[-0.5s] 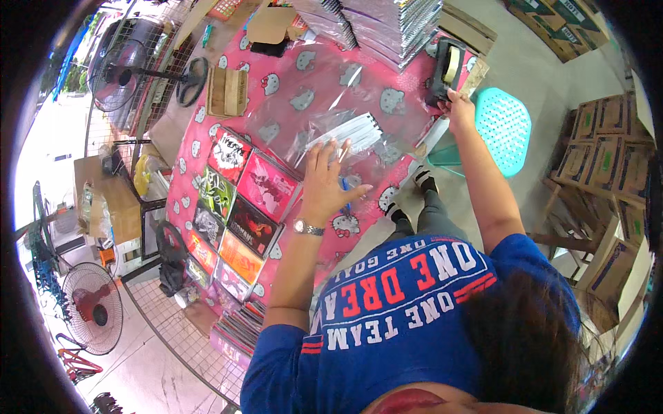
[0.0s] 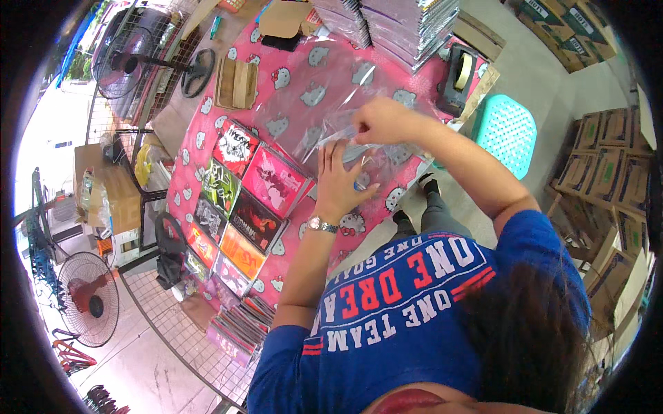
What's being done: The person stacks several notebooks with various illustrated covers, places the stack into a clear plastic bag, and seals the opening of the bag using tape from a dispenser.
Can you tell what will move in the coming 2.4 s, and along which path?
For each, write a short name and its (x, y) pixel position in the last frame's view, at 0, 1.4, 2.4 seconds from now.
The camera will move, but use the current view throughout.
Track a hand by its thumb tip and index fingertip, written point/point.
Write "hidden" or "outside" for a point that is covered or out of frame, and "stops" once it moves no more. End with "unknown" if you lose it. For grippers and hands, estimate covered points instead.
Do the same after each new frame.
left hand: (375, 185)/(373, 152) (351, 159)/(346, 146) (339, 140)/(337, 136)
right hand: (364, 131)/(362, 121) (351, 152)/(321, 120) (451, 117)/(451, 118)

